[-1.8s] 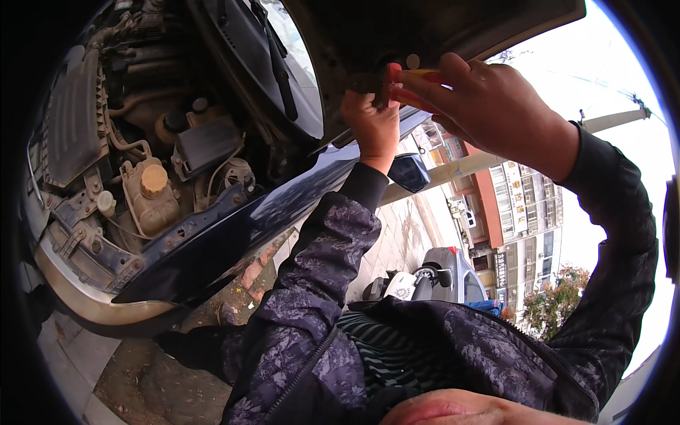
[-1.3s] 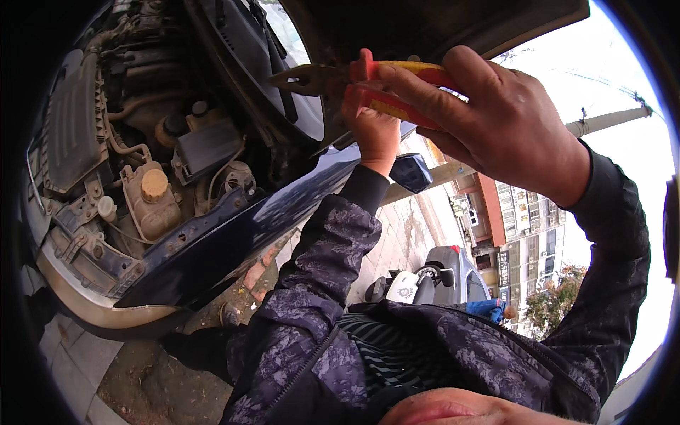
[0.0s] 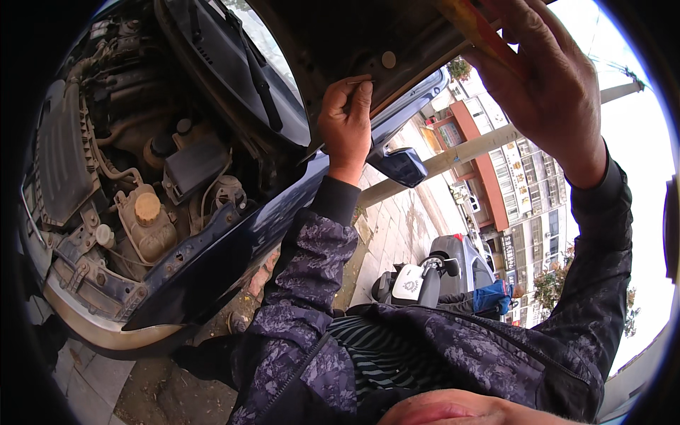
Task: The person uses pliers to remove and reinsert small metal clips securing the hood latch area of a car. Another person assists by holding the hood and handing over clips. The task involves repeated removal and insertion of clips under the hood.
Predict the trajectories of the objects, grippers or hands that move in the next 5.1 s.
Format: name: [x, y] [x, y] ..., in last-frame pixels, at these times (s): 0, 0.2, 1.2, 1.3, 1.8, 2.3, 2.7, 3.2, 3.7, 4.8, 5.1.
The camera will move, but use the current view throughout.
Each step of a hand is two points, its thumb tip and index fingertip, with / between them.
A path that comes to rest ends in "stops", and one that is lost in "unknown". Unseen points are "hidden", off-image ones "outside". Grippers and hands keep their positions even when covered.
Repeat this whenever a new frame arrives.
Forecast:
pliers with red and yellow handles: [459, 15] [451, 56] [298, 301] [299, 300] [317, 296] [319, 300] [338, 284] [325, 300] [261, 274] [259, 243] [289, 112]
thin metal pin: [363, 82] [358, 80] [259, 114] [285, 89] [351, 85] [354, 80] [256, 105] [95, 292] [128, 340] hidden hidden
left hand: [369, 84]/[367, 80] [361, 82]/[361, 80] [261, 115]/[260, 111] [291, 93]/[291, 90] [357, 88]/[356, 81] [356, 83]/[353, 79] [269, 99]/[269, 99] [96, 291]/[98, 287] [129, 348]/[132, 342] [79, 95]/[92, 75] unknown
right hand: [479, 58]/outside [480, 117]/[476, 55] [337, 339]/[295, 283] [334, 338]/[296, 281] [334, 336]/[314, 280] [337, 339]/[318, 282] [367, 323]/[316, 288] [336, 326]/[299, 301] [287, 317]/[240, 279] [246, 289]/[247, 262] [306, 156]/[303, 98]

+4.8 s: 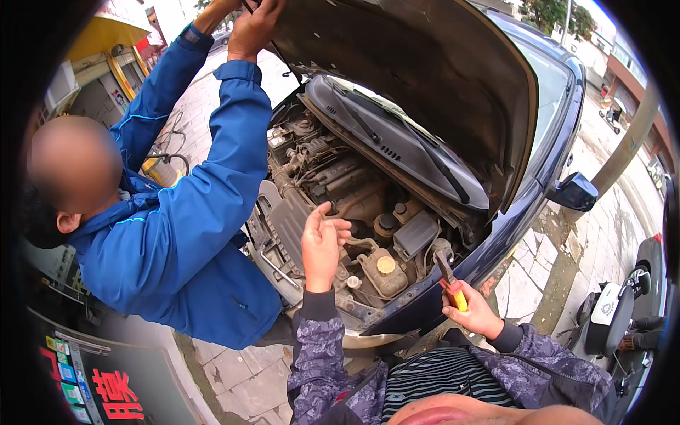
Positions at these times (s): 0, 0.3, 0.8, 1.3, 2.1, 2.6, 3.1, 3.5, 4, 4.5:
pliers with red and yellow handles: [453, 287] [451, 232] [444, 171] [444, 164] [445, 168] [446, 168] [447, 173] [451, 176] [451, 181] [452, 183]
left hand: [330, 226]/[330, 211] [306, 87]/[309, 81] [290, 34]/[293, 23] [287, 30]/[293, 23] [296, 22]/[300, 15] [280, 5]/[285, 14] [260, 6]/[268, 9] [232, 3]/[228, 13] [245, 1]/[251, 2] [245, 1]/[252, 2]
right hand: [443, 312]/[445, 297] [465, 250]/[455, 225] [465, 195]/[449, 170] [467, 189]/[446, 160] [468, 191]/[449, 163] [470, 191]/[450, 164] [471, 195]/[450, 166] [473, 198]/[453, 169] stops

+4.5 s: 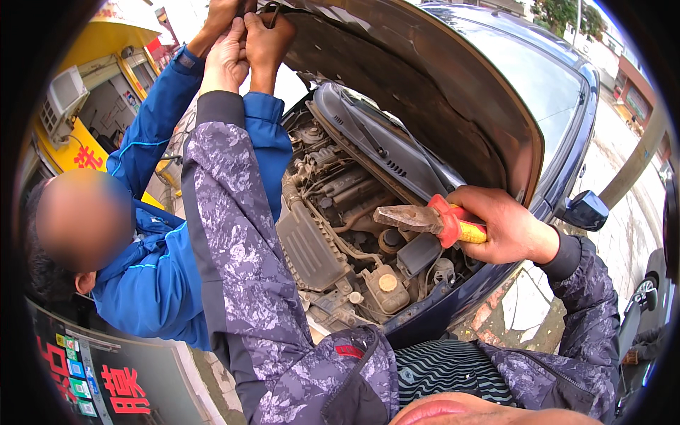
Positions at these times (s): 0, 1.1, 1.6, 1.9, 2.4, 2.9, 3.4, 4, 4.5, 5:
pliers with red and yellow handles: [444, 221] [468, 181] [469, 208] [467, 217] [495, 270] [518, 272] [521, 259] [523, 266] stops
small black clip: hidden [429, 198] [506, 209] [507, 208] [508, 210] [508, 211] hidden hidden hidden hidden
left hand: [238, 20]/[246, 21] [424, 201]/[428, 197] [500, 210]/[506, 204] [499, 208]/[505, 204] [508, 216]/[512, 217] [504, 206]/[512, 203] [488, 231]/[502, 204] [496, 239]/[500, 221] [498, 250]/[506, 225] [493, 242]/[505, 222]
right hand: [466, 241]/[446, 210] [465, 231]/[446, 179] [462, 242]/[450, 179] [457, 248]/[445, 187] [509, 265]/[492, 246] [531, 256]/[538, 246] [534, 246]/[537, 234] [535, 254]/[531, 234] [536, 259]/[526, 233] [539, 257]/[532, 235]

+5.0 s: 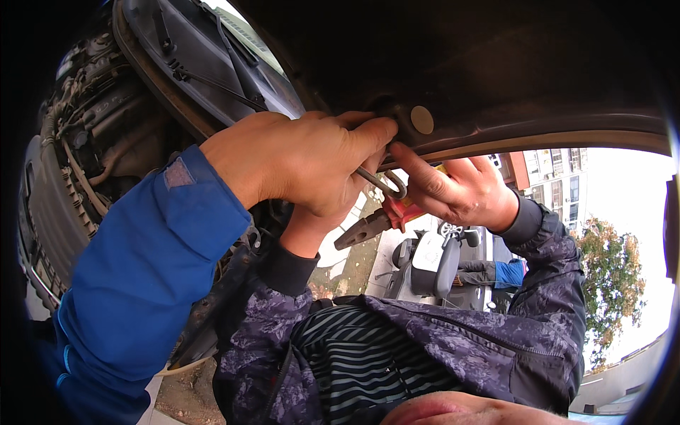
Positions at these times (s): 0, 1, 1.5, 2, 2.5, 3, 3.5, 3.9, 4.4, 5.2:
pliers with red and yellow handles: [394, 212] [349, 283] [357, 289] [361, 247] [364, 203] [381, 202] [390, 206] [389, 210] [405, 210] [408, 200]
left hand: [345, 172]/[368, 142] [303, 172]/[302, 151] [343, 144]/[337, 124] [323, 151]/[330, 127] [330, 157]/[348, 130] [330, 162]/[356, 140] [332, 166]/[364, 141] [351, 170]/[363, 147] [360, 164]/[377, 131] [392, 125]/[396, 105]
right hand: [412, 195]/[410, 164] [363, 277]/[362, 255] [362, 288]/[363, 267] [390, 221]/[389, 212] [387, 189]/[382, 167] [398, 188]/[385, 149] [405, 190]/[399, 154] [407, 185]/[398, 154] [418, 195]/[406, 158] [427, 164]/[409, 145]

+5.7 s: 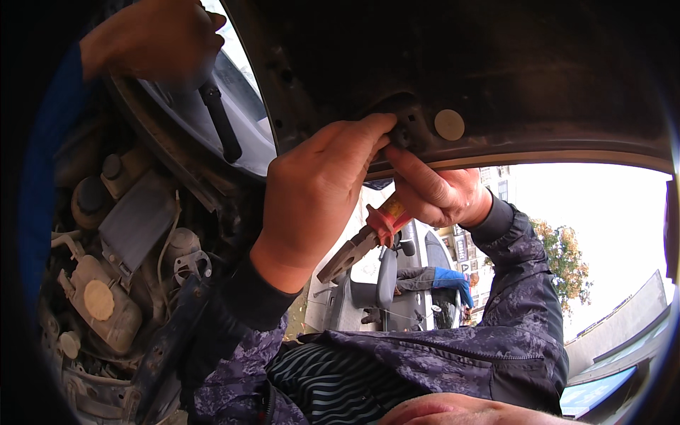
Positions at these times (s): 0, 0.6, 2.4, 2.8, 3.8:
small black clip: [398, 136] hidden [392, 159] [377, 149] hidden
left hand: [368, 146]/[378, 122] [341, 171]/[329, 158] [418, 201]/[447, 212] [422, 213]/[421, 212] [440, 240]/[430, 237]
right hand: [402, 178]/[391, 159] [408, 187]/[393, 164] [391, 221]/[388, 188] [382, 227]/[375, 193] [326, 227]/[330, 207]

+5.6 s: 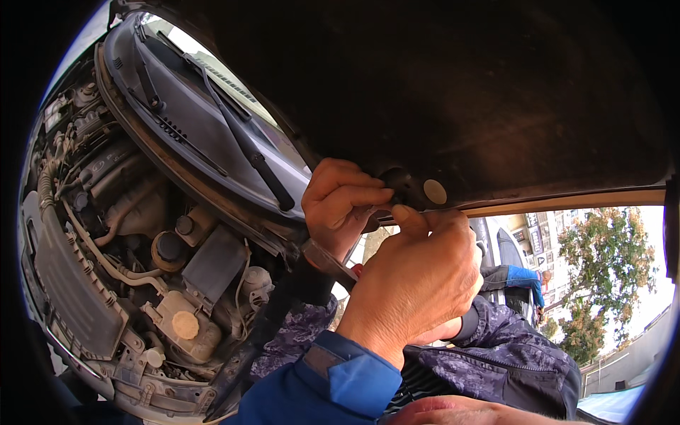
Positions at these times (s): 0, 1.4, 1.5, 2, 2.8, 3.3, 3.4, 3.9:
pliers with red and yellow handles: [355, 278] [349, 296] [351, 285] [352, 289] [352, 293] [355, 278] [363, 267] [368, 252]
thin metal pin: hidden [395, 200] [395, 196] [396, 202] [375, 206] [394, 203] stops
left hand: [388, 201]/[387, 192] [398, 202]/[383, 197] [393, 201]/[382, 197] [397, 206]/[389, 193] [397, 205]/[374, 190] [401, 209]/[384, 206] [399, 208]/[385, 205] [401, 211]/[387, 200]
right hand: [416, 215]/[426, 222] [412, 215]/[427, 224] [402, 211]/[417, 217] [406, 216]/[419, 223] [418, 221]/[427, 227] [414, 212]/[425, 213] [418, 218]/[427, 219] [411, 218]/[419, 217]

